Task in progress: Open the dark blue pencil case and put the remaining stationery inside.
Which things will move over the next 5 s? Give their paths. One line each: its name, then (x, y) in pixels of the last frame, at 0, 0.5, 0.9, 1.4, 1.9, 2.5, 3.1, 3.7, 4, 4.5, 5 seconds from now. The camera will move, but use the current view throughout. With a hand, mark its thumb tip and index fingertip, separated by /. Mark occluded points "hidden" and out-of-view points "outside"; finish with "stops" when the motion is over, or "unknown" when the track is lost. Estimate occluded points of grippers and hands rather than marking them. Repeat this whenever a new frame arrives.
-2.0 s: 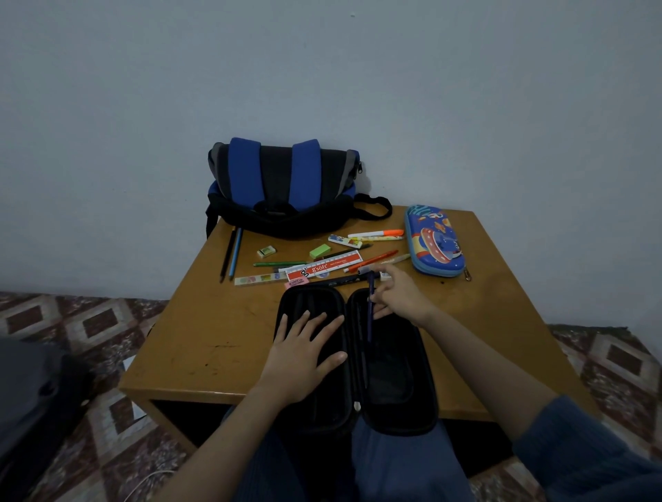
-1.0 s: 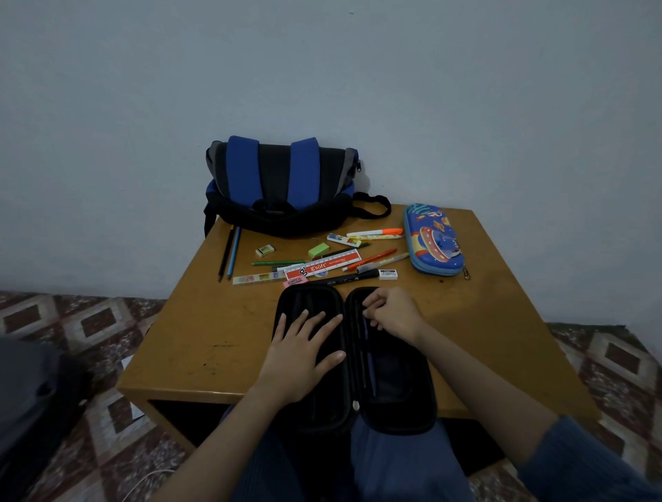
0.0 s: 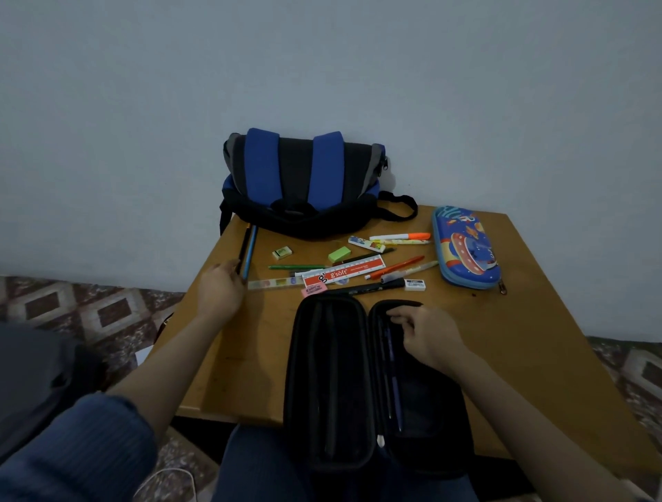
black pencil with yellow end: (244, 249) (236, 262) (221, 259) (299, 319) (336, 389) (349, 392) (358, 388) stops
blue pencil: (249, 253) (249, 253) (249, 253) (249, 253) (249, 253) (249, 253) (249, 253) (250, 252) (253, 255) (231, 259) (279, 304)
left hand: (236, 272)/(235, 260) (223, 283)/(221, 276) (214, 225)/(201, 211) (283, 280)/(276, 253) (322, 335)/(312, 312) (343, 370)/(336, 368) (261, 281)/(261, 282) (254, 273)/(242, 276) (246, 274)/(235, 278) (208, 253)/(205, 253) (247, 242)/(243, 231)
right hand: (403, 317)/(385, 304) (395, 324)/(384, 306) (395, 326)/(385, 306) (396, 330)/(386, 308) (394, 329)/(386, 306) (394, 329)/(386, 306) (393, 325)/(385, 308) (390, 323)/(383, 305) (390, 323)/(383, 305) (391, 326)/(384, 306) (393, 328)/(385, 307)

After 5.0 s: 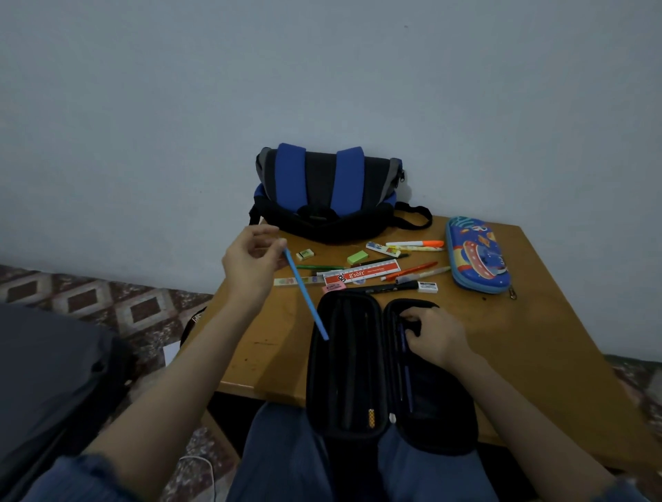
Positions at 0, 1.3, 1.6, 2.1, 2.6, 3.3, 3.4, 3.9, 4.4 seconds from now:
blue pencil: (305, 292) (366, 375) stops
green pencil: (321, 268) (321, 268) (321, 268) (321, 268) (328, 267) (300, 254) (300, 267) (344, 338) (352, 352)
left hand: (279, 238)/(276, 228) (358, 354)/(352, 343) (363, 355)/(347, 325) (322, 275)/(319, 275) (312, 269)/(317, 263) (300, 277)/(295, 265) (310, 285)/(304, 281) (348, 361)/(339, 337) (359, 357)/(352, 356)

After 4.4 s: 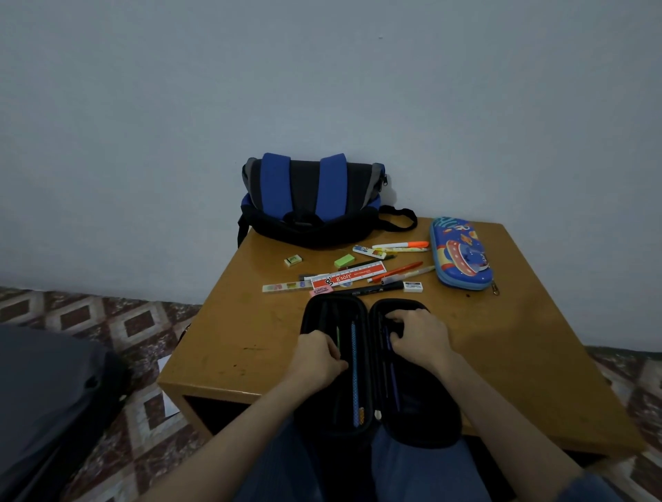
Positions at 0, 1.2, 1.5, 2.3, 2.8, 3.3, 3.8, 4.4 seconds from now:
green pencil: (339, 352) (349, 369) stops
dark pencil with red end: (368, 262) (368, 262) (375, 260) (358, 227) (316, 319) (339, 371) (347, 382) (349, 387)
left hand: (346, 357)/(339, 356) (357, 263)/(356, 264) (365, 261)/(362, 257) (349, 243)/(345, 236) (318, 325)/(309, 307) (344, 355)/(337, 359) (342, 358)/(331, 334) (341, 357)/(331, 334)

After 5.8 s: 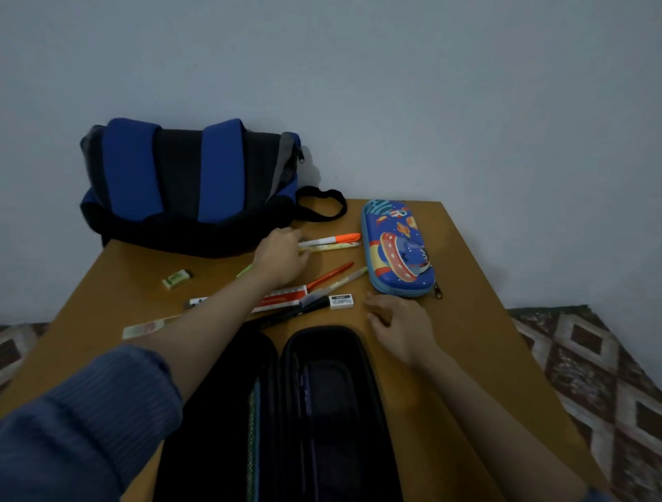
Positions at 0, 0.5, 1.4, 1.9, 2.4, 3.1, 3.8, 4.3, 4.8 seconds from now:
white highlighter with orange cap: (330, 240) (329, 244) (213, 305) (210, 416) (221, 454) (242, 469) stops
left hand: (310, 245)/(304, 236) (319, 243)/(317, 236) (225, 318)/(213, 307) (224, 427)/(211, 424) (236, 439)/(219, 472) (233, 436)/(222, 400) (263, 341)/(261, 344) (306, 265)/(300, 265) (322, 263)/(315, 262)
right hand: (367, 311)/(361, 296) (364, 314)/(362, 291) (324, 349)/(324, 338) (311, 377)/(314, 354) (312, 378)/(313, 353) (312, 379)/(311, 352) (347, 349)/(345, 328) (379, 350)/(378, 323) (378, 349)/(378, 318)

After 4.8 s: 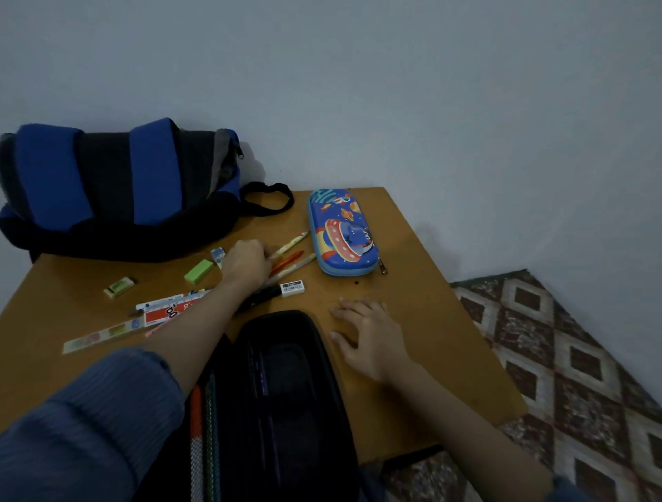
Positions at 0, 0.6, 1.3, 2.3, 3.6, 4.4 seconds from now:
yellow patterned pen: (287, 247) (228, 229) (148, 410) hidden hidden hidden
left hand: (271, 255)/(265, 255) (229, 261)/(224, 254) (164, 436)/(143, 415) (197, 429)/(182, 450) (124, 403)/(127, 370) (125, 400)/(127, 366)
right hand: (330, 328)/(328, 300) (329, 333)/(329, 306) (268, 369)/(264, 330) (270, 365)/(268, 339) (258, 289)/(256, 281) (198, 300)/(196, 283)

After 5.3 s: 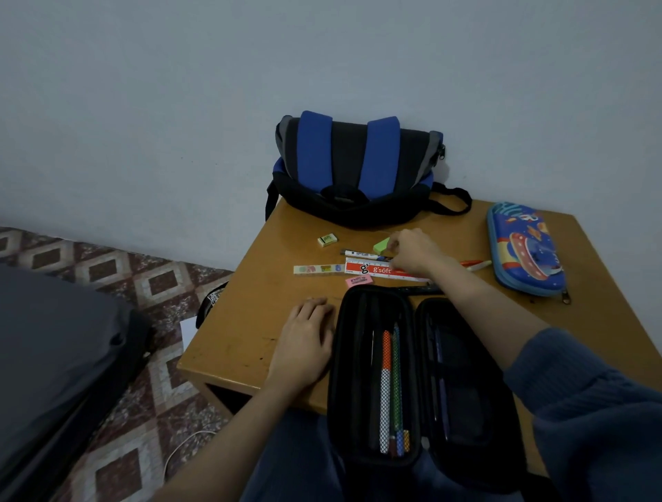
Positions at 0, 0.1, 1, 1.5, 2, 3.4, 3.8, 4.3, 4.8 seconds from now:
white pen with grey grip: (372, 257) (374, 257) (377, 252) (449, 248) (470, 315) (447, 374) stops
left hand: (331, 319)/(332, 297) (331, 320)/(332, 298) (331, 318)/(333, 296) (340, 292)/(335, 276) (423, 363)/(423, 327) (426, 367)/(423, 328) (426, 368)/(424, 329) (402, 364)/(374, 305) (387, 349)/(373, 307)
right hand: (394, 262)/(388, 247) (407, 253)/(402, 249) (393, 255)/(389, 243) (438, 239)/(437, 248) (460, 310)/(469, 258) (441, 348)/(437, 316) (449, 317)/(449, 302) (472, 276)/(464, 273) (456, 278)/(451, 268)

